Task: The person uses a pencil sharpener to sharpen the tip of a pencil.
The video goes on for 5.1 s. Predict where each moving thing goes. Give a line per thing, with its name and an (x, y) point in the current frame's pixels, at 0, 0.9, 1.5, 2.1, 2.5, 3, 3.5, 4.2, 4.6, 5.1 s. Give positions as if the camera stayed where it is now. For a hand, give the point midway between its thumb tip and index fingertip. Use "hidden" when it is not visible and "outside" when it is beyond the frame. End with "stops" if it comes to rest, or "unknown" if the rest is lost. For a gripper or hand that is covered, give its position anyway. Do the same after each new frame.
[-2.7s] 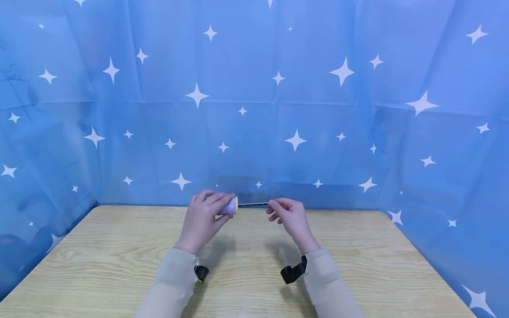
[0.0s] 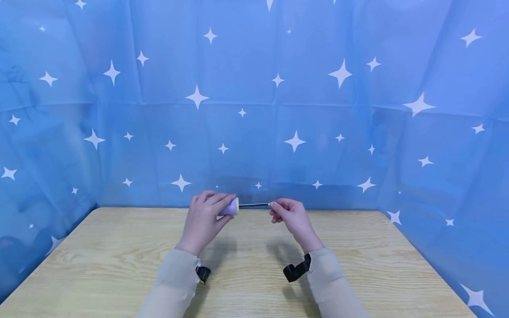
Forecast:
purple pencil sharpener with yellow cap: (229, 207) (231, 207) (230, 208) (231, 209) (232, 210) (234, 211) (235, 212) (237, 215) stops
left hand: (240, 207) (241, 208) (241, 208) (242, 211) (243, 211) (245, 212) (245, 214) stops
right hand: (276, 205) (277, 206) (275, 206) (268, 210) (263, 210) (263, 210) (262, 212) stops

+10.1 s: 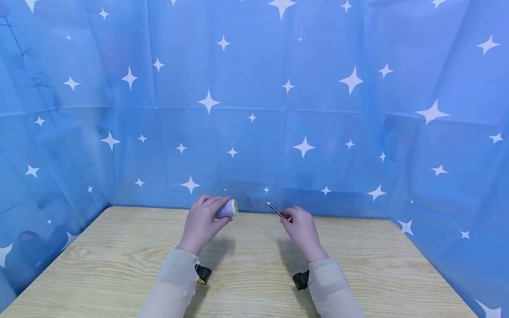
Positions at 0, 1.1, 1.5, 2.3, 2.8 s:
purple pencil sharpener with yellow cap: (227, 208) (229, 210) (230, 209) (224, 207) (213, 213)
black pencil: (278, 213) (292, 233) (293, 240) stops
left hand: (237, 209) (239, 210) (239, 210) (234, 206) (222, 213)
right hand: (287, 218) (296, 233) (299, 241) stops

